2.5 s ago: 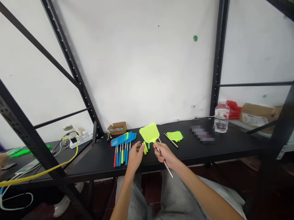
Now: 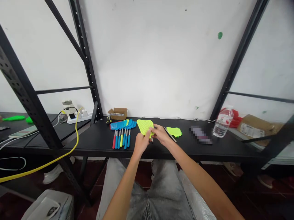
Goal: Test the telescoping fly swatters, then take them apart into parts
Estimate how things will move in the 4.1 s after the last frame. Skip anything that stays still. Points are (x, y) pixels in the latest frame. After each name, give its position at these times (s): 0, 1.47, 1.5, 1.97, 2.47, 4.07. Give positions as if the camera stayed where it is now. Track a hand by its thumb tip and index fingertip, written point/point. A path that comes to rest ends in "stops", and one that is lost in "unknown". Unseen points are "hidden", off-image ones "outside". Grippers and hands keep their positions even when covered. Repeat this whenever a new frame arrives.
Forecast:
yellow swatter head: (145, 126) (178, 130) stops
blue swatter head: (133, 125) (153, 117) (155, 117) (164, 114) (159, 113) (144, 122)
metal swatter rod: (130, 132) (148, 126) (150, 126) (160, 130) (167, 138) (152, 135)
blue handle grip: (129, 141) (146, 133) (149, 132) (159, 141) (140, 135) hidden
left hand: (151, 130)/(153, 139) (146, 136)/(141, 138) (148, 137)/(144, 138) (158, 144)/(160, 155) (142, 137)/(138, 137) (151, 127)/(148, 136)
right hand: (149, 127)/(148, 126) (159, 127)/(157, 130) (156, 127)/(154, 131) (165, 118)/(163, 124) (163, 121)/(161, 125) (152, 123)/(151, 125)

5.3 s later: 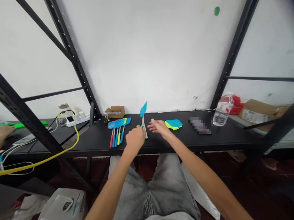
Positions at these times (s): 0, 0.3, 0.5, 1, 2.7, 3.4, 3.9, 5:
blue swatter head: (143, 109) (152, 106) (148, 106) (141, 106) (132, 98) (151, 114) (174, 122) (176, 123)
metal swatter rod: (143, 121) (151, 119) (147, 119) (140, 120) (156, 137) hidden hidden hidden
blue handle grip: (145, 132) (150, 130) (146, 130) (141, 131) (134, 134) stops
blue swatter head: (127, 121) (127, 121) (127, 121) (127, 121) (127, 121) (127, 121) (127, 121) (154, 107)
metal swatter rod: (124, 129) (124, 129) (124, 129) (124, 129) (124, 129) (124, 129) (124, 129) (152, 120)
blue handle grip: (122, 137) (122, 137) (122, 137) (122, 137) (122, 137) (122, 137) (123, 133) (152, 130)
left hand: (144, 130)/(140, 132) (153, 127)/(155, 133) (149, 125)/(150, 134) (140, 129)/(142, 134) (132, 103)/(135, 109) (151, 119)/(154, 127) (124, 136)/(121, 136) (153, 130)/(154, 140)
right hand: (153, 119)/(151, 123) (150, 117)/(150, 120) (147, 116)/(147, 119) (139, 116)/(141, 118) (148, 123)/(148, 129) (154, 112)/(154, 112) (179, 121)/(181, 120) (151, 115)/(152, 116)

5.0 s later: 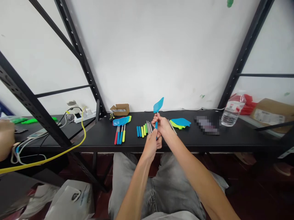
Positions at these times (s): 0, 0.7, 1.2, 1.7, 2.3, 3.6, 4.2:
blue swatter head: (158, 105) (157, 108) (138, 116) (131, 117) (154, 116) (180, 121) (180, 121)
metal swatter rod: (157, 118) (168, 132) (154, 146) (164, 133) hidden hidden hidden
blue handle grip: (156, 128) (135, 130) hidden hidden (136, 132) stops
yellow swatter head: (129, 119) (129, 119) (129, 119) (129, 119) (129, 119) (131, 119) (156, 104)
metal swatter rod: (124, 128) (124, 128) (124, 128) (124, 128) (124, 128) (129, 127) (155, 117)
yellow handle grip: (124, 136) (124, 136) (124, 136) (124, 136) (124, 136) (129, 133) (155, 127)
left hand: (157, 128)/(158, 138) (139, 130)/(134, 131) (144, 121)/(147, 126) (138, 118)/(142, 123) (155, 123)/(154, 133) (130, 135)/(127, 138) (156, 129)/(157, 140)
right hand: (155, 113)/(157, 114) (160, 116)/(159, 120) (143, 125)/(145, 132) (154, 120)/(154, 121) (159, 115)/(160, 112) (148, 126)/(146, 128) (155, 115)/(155, 118)

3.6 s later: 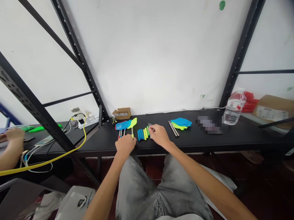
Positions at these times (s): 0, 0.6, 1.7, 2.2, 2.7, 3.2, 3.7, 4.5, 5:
yellow swatter head: (133, 123) (158, 107) (142, 121) (124, 119) (142, 122) (182, 119) (179, 121) stops
metal swatter rod: (132, 131) (157, 119) (161, 143) (164, 135) (159, 133) hidden hidden hidden hidden
yellow handle grip: (132, 137) (157, 129) (135, 136) stops
blue swatter head: (125, 124) (125, 124) (125, 124) (125, 124) (125, 124) (125, 124) (125, 125) (132, 121) (156, 111)
metal swatter rod: (124, 133) (124, 133) (124, 133) (124, 133) (124, 133) (124, 133) (124, 133) (129, 130) (156, 124)
blue handle grip: (123, 142) (123, 142) (123, 142) (123, 142) (123, 142) (123, 139) (125, 138) (128, 135) (156, 133)
left hand: (133, 138)/(131, 141) (158, 131)/(160, 142) (149, 128)/(150, 135) (131, 123)/(135, 125) (148, 125)/(148, 134) (124, 139)/(120, 142) (124, 141)/(122, 141) (128, 136)/(125, 142) (160, 133)/(160, 139)
right hand: (150, 129)/(148, 131) (156, 117)/(157, 120) (149, 129)/(151, 135) (156, 125)/(157, 127) (153, 123)/(154, 123) (186, 117)/(186, 114) (183, 119)/(184, 119) (159, 122)/(157, 123) (154, 118)/(154, 123)

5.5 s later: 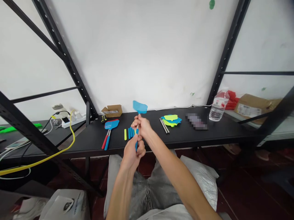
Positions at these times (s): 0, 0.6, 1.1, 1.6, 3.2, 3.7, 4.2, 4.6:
blue swatter head: (140, 107) (151, 104) (132, 115) (118, 116) (171, 118) stops
metal swatter rod: (138, 124) (160, 127) (155, 139) (159, 132) hidden hidden hidden hidden
blue handle grip: (136, 143) (122, 133) (123, 135) stops
blue swatter head: (111, 125) (111, 125) (111, 125) hidden hidden (126, 109) (150, 109) (138, 110)
metal swatter rod: (109, 133) (109, 133) (109, 133) hidden hidden (120, 123) (149, 126) (139, 128)
blue handle grip: (107, 143) (107, 143) (107, 143) (107, 143) hidden (117, 131) (143, 134) (131, 145)
left hand: (140, 136)/(142, 145) (122, 133)/(120, 134) (139, 121)/(140, 128) (126, 120)/(129, 125) unknown
right hand: (139, 110)/(140, 115) (154, 112)/(152, 117) (140, 124)/(142, 134) (152, 122)/(152, 122) (177, 115)/(177, 114) (173, 112)/(171, 112) (145, 116)/(146, 119) (134, 118)/(136, 122)

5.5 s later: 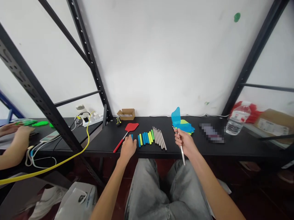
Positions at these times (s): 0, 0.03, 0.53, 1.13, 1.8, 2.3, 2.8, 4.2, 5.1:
blue swatter head: (176, 117) (175, 118) (154, 128) (140, 126) (183, 123) (180, 127) stops
metal swatter rod: (181, 147) (180, 149) (169, 166) (173, 139) hidden hidden hidden hidden hidden
red swatter head: (131, 127) (131, 127) (131, 127) (131, 127) (131, 127) (132, 124) (167, 115) (144, 132) (140, 137)
metal swatter rod: (125, 135) (125, 135) (125, 135) (125, 135) (125, 135) (124, 134) (165, 129) (163, 154) hidden
red handle grip: (118, 146) (118, 146) (118, 146) (118, 146) (118, 146) (120, 140) (162, 138) (132, 141) (132, 141)
left hand: (135, 140)/(133, 137) (135, 140)/(133, 137) (155, 136)/(157, 142) (142, 131)/(141, 135) (141, 133)/(140, 133) (123, 139)/(120, 141) (163, 142)/(166, 148) (153, 136)/(157, 139) (147, 141)/(151, 151)
right hand: (177, 129)/(176, 132) (176, 130)/(175, 133) (158, 142)/(157, 147) (168, 129)/(167, 126) (186, 124)/(189, 120) (182, 124)/(181, 123) (163, 125)/(162, 128) (152, 143)/(154, 151) (172, 133)/(174, 130)

